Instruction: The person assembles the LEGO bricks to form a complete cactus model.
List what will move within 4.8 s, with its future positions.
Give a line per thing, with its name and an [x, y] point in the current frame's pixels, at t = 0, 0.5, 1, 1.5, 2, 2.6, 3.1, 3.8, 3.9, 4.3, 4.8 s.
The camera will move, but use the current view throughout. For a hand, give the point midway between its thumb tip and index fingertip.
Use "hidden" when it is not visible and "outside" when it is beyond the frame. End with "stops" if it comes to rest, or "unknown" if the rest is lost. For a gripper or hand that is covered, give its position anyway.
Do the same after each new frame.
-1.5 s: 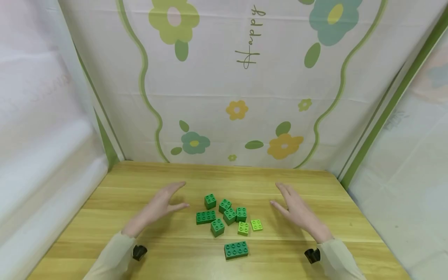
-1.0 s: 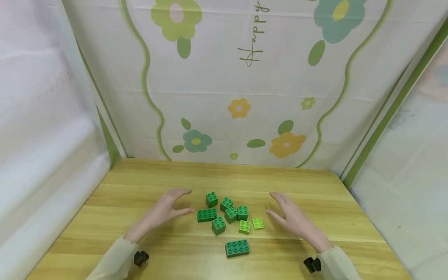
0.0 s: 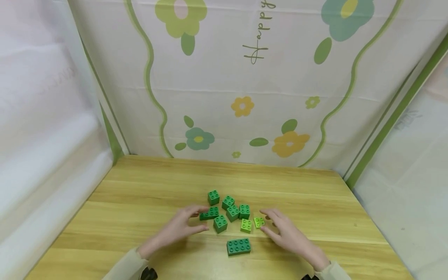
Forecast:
green square brick: [221, 223] [221, 223] [221, 223] [220, 223] [221, 223] [221, 234] [221, 234] [223, 237] [223, 237] [223, 238] [223, 241]
long green brick: [239, 247] [239, 247] [239, 247] [238, 247] [239, 247] [243, 248] [243, 248] [245, 246] [245, 246] [240, 241] [234, 234]
left hand: [209, 221] [212, 226] [217, 227] [219, 227] [220, 225] [220, 236] [220, 238] [222, 241] stops
right hand: [260, 221] [255, 229] [250, 240] [244, 247] [245, 250] [244, 252] [242, 252] [244, 250] [243, 250] [239, 244] [232, 238]

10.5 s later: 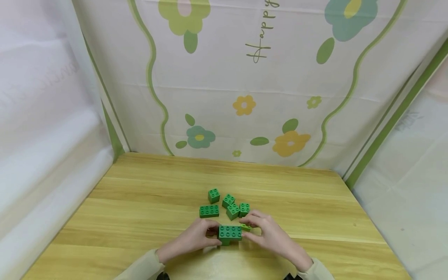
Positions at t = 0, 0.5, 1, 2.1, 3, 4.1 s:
green square brick: [225, 243] [226, 243] [232, 244] [241, 248] stops
long green brick: [230, 233] [231, 232] [237, 234] [248, 238] stops
lime square brick: [246, 227] [246, 227] [246, 227] [246, 227] [247, 223] [238, 221]
left hand: [223, 241] [223, 242] [230, 243] [236, 234] [246, 226] [235, 223]
right hand: [240, 232] [239, 236] [245, 238] [256, 243] stops

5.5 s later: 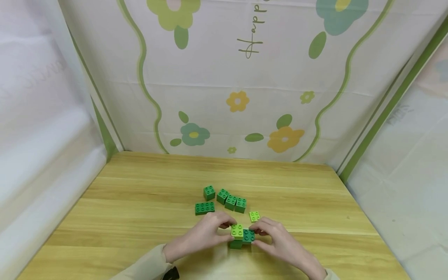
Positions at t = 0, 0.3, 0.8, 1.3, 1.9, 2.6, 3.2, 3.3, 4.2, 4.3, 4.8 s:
left hand: [235, 235] [236, 236] [237, 235] [238, 236] [238, 237] [236, 234] [217, 221] [212, 217] [201, 208] [202, 208] [204, 211]

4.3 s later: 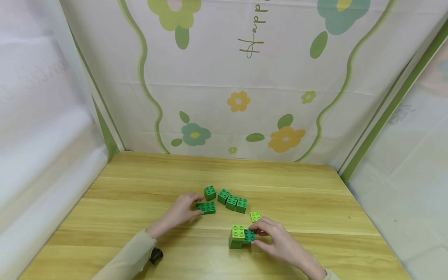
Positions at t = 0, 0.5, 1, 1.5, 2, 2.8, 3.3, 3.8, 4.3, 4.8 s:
long green brick: [206, 208] [207, 207] [206, 208] [208, 209] [211, 212] [220, 217] [228, 224] [233, 226] stops
left hand: [203, 208] [205, 211] [205, 210] [206, 211] [209, 214] [220, 219] [227, 225] [231, 229] stops

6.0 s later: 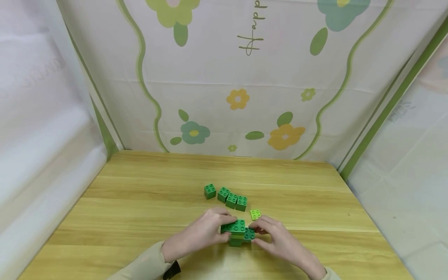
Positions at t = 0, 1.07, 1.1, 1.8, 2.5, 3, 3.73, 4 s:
left hand: [234, 230] [234, 230] [234, 230] [233, 231] [233, 230] [218, 203] [209, 190] [208, 190]

